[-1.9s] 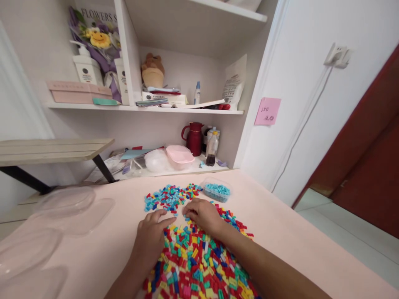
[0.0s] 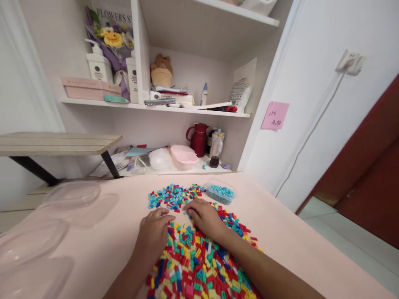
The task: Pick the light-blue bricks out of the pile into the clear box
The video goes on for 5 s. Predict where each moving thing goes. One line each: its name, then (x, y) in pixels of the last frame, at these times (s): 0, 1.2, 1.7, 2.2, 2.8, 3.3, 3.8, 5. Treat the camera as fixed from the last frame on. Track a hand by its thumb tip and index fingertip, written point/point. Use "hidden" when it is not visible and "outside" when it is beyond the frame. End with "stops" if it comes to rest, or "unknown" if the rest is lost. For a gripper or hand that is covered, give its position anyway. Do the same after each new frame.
light-blue brick: (185, 208) (205, 186) (226, 178) hidden hidden hidden hidden hidden
left hand: (163, 224)/(176, 219) (140, 216)/(146, 210) (142, 211)/(148, 209) (143, 211)/(148, 208) (154, 215)/(163, 206) (162, 223)/(174, 212) (160, 226)/(175, 212) (161, 230)/(180, 216)
right hand: (190, 212)/(183, 212) (208, 187)/(205, 188) (228, 179)/(224, 178) (232, 180)/(226, 176) (191, 210)/(186, 193) (185, 218)/(178, 210) (188, 214)/(179, 208) (189, 213)/(181, 209)

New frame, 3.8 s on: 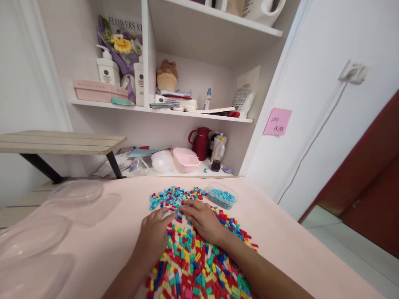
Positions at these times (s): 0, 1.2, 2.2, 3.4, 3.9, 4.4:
light-blue brick: hidden hidden (187, 217) (203, 194) hidden hidden
left hand: (160, 228)/(176, 214) (161, 232)/(180, 219) (159, 227)/(174, 211) (155, 222)/(167, 217) (158, 223)/(171, 219) (160, 225)/(173, 215)
right hand: (189, 216)/(180, 210) (190, 216)/(182, 212) (190, 217)/(188, 217) (210, 196)/(203, 194) (183, 225)/(176, 227) (185, 222)/(177, 219)

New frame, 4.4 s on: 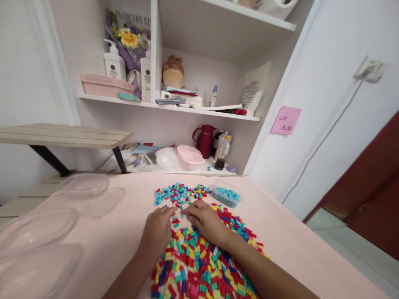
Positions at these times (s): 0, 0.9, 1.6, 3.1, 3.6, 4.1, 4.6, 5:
light-blue brick: (182, 213) (186, 218) (214, 188) hidden hidden hidden hidden hidden
light-blue brick: hidden hidden hidden (190, 219) (191, 214) (206, 193) hidden hidden
left hand: (165, 219)/(178, 210) (166, 222)/(179, 215) (166, 222)/(179, 222) (168, 221)/(181, 222) (169, 221)/(181, 222) (168, 218)/(179, 221) stops
right hand: (190, 218)/(182, 215) (190, 220)/(184, 217) (216, 190)/(213, 189) (190, 221)/(191, 219) (193, 216)/(190, 215) (209, 195)/(208, 195) (240, 182)/(235, 177) (221, 195)/(224, 180)

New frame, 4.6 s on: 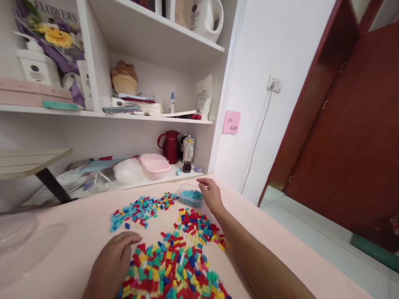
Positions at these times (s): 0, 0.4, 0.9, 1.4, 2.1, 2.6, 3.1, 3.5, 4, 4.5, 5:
small bunch of mixed-color bricks: (165, 201) (165, 201) (165, 201) (165, 201) (165, 201) (161, 205) (146, 220) (152, 222) (161, 229) hidden hidden
left hand: (128, 242)/(141, 241) (128, 243)/(141, 241) (125, 247)/(138, 244) (121, 249)/(136, 245) (117, 243)/(128, 237) (97, 245)/(109, 237) (105, 244)/(118, 240) (122, 234)/(131, 221) (128, 241)/(141, 242) (141, 248)/(158, 239) (140, 247)/(154, 246)
right hand: (201, 184)/(197, 180) (187, 200)/(188, 184) (179, 205)/(172, 205) (174, 212)/(170, 211) (174, 217)/(167, 219) (163, 192)/(159, 188) (152, 213)/(149, 212) (164, 223)/(159, 213) (177, 213)/(169, 213) (179, 227)/(167, 235) (179, 218)/(172, 216)

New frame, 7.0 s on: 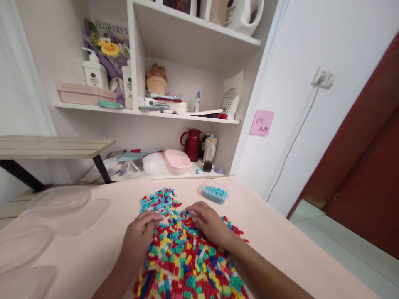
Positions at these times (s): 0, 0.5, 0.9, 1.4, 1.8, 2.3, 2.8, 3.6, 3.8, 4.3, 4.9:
light-blue brick: hidden hidden hidden hidden hidden (189, 223) (197, 209) hidden hidden hidden hidden
right hand: (195, 218)/(185, 211) (203, 213)/(194, 218) (196, 218)/(190, 219) (194, 223)/(185, 222) (195, 226)/(189, 226) (192, 226)/(188, 225) (199, 209)/(199, 210) (214, 196)/(209, 195) (194, 219)/(186, 215) (194, 218)/(184, 218) (192, 217)/(185, 215)

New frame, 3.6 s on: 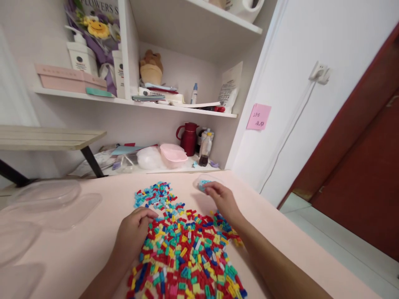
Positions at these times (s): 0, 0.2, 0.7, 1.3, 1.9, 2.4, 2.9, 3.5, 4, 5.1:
light-blue brick: hidden hidden hidden hidden hidden hidden (181, 212) (197, 191) hidden hidden
right hand: (209, 189)/(204, 188) (189, 213)/(181, 209) (188, 211)/(179, 212) (187, 210)/(180, 209) (186, 214)/(186, 217) (184, 213)/(177, 211) (185, 213)/(179, 210) (200, 193)/(197, 192) (217, 182)/(213, 179) (186, 213)/(181, 211)

